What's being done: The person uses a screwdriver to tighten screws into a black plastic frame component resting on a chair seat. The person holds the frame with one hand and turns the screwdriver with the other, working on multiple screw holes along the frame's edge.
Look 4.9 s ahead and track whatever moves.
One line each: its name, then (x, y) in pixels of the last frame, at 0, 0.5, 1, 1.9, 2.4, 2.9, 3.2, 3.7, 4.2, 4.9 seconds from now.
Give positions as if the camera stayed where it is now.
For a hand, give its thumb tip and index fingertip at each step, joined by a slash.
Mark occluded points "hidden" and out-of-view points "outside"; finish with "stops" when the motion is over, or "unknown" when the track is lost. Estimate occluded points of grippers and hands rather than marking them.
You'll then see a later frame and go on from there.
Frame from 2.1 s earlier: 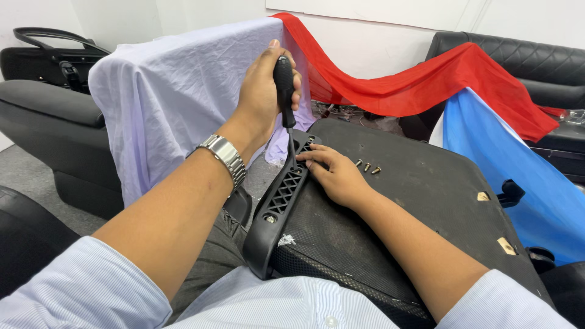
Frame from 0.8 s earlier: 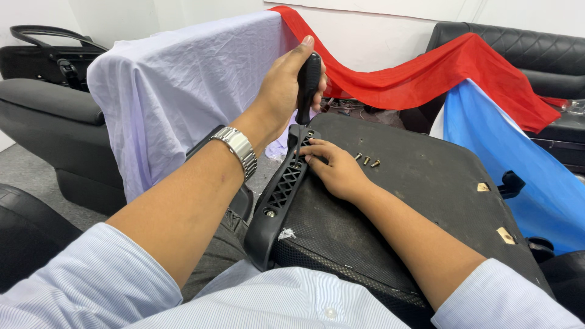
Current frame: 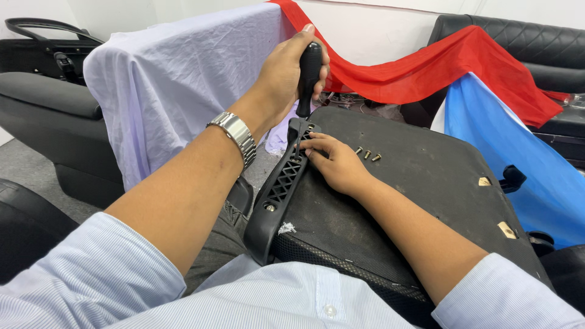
left hand: (309, 26)/(322, 60) (307, 21)/(313, 52) (313, 26)/(319, 54) (316, 27)/(325, 60) (320, 25)/(322, 57) (300, 22)/(312, 62) (312, 26)/(321, 59) (311, 28)/(321, 61) (304, 26)/(318, 61) (314, 23)/(324, 55)

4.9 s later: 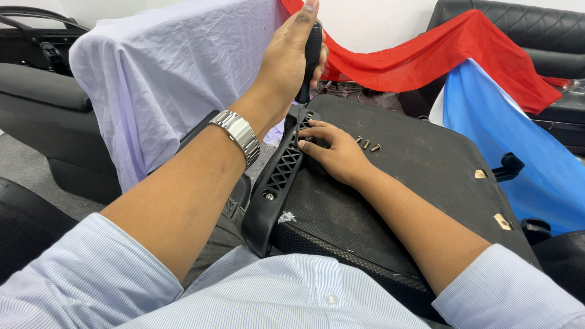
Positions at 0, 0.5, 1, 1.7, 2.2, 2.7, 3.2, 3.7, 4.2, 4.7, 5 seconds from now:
left hand: (311, 4)/(322, 40) outside/(323, 38) (320, 5)/(320, 46) (302, 3)/(315, 45) outside/(318, 42) (312, 7)/(323, 40) (312, 6)/(321, 48) (335, 11)/(327, 48) (327, 10)/(333, 53) (321, 14)/(321, 45) (313, 10)/(324, 50)

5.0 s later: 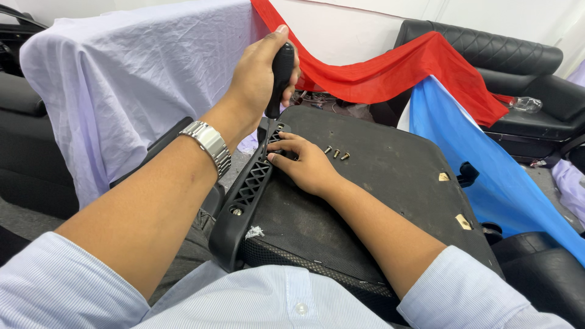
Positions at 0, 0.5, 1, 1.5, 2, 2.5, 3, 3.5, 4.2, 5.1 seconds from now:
black-handled screwdriver: (278, 91) (273, 93) (271, 91) (272, 92) (265, 90) (269, 90) (272, 88) (272, 89) (269, 90) (278, 94)
left hand: (282, 27)/(293, 65) (281, 30)/(285, 57) (269, 26)/(283, 66) (274, 24)/(283, 56) (261, 21)/(272, 67) (267, 24)/(283, 63) (268, 19)/(282, 61) (267, 15)/(282, 61) (266, 21)/(284, 65) (285, 28)/(296, 54)

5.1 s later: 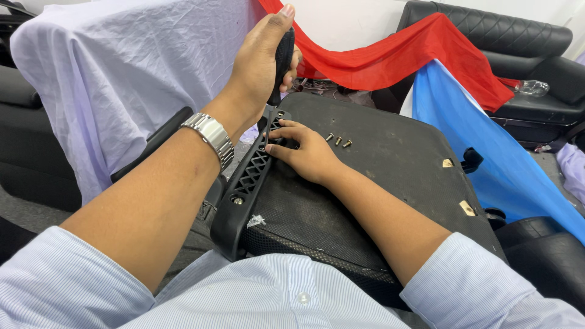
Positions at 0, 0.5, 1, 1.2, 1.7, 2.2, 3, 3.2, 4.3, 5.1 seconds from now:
black-handled screwdriver: (279, 79) (279, 79) (267, 75) (268, 76) (270, 78) (279, 81) (270, 79) (258, 74) (270, 75) (264, 73)
left hand: (285, 8)/(297, 36) (286, 9)/(295, 38) (259, 1)/(278, 47) (268, 6)/(282, 33) (267, 3)/(283, 44) (285, 8)/(294, 44) (275, 9)/(283, 41) (253, 5)/(267, 39) (273, 3)/(279, 37) outside/(274, 34)
right hand: (269, 150)/(268, 136) (269, 150)/(268, 136) (274, 150)/(269, 136) (274, 150)/(270, 135) (274, 149)/(268, 136) (274, 150)/(269, 138) (272, 150)/(268, 137) (277, 143)/(268, 134) (284, 148)/(274, 132) (284, 151)/(273, 131)

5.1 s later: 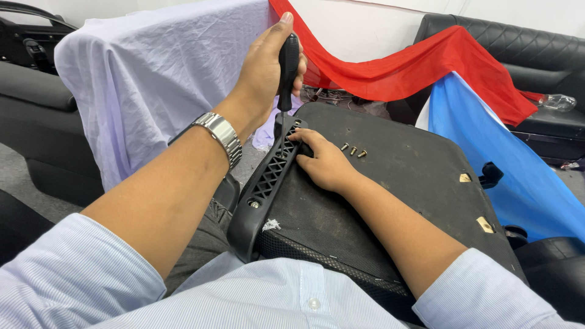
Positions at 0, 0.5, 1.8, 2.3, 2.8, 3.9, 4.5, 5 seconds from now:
black-handled screwdriver: (287, 84) (301, 91) (296, 93) (306, 80) (300, 79) (282, 74) (288, 80) (293, 83)
left hand: (287, 12)/(298, 48) (317, 23)/(309, 55) (306, 24)/(310, 74) (320, 19)/(312, 56) (309, 14)/(300, 59) (272, 3)/(280, 43) (284, 4)/(308, 45) (299, 11)/(306, 51)

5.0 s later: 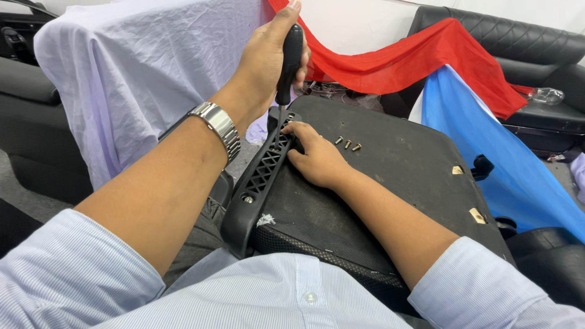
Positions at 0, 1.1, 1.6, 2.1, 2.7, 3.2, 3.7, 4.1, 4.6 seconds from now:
black-handled screwdriver: (287, 77) (296, 80) (302, 82) (292, 81) (294, 83) (291, 81) (287, 79) stops
left hand: (292, 2)/(300, 44) (308, 11)/(312, 50) (314, 15)/(325, 59) (305, 13)/(308, 47) (312, 16)/(306, 50) (298, 8)/(306, 57) (291, 9)/(303, 47) (287, 11)/(299, 43) (285, 5)/(297, 53)

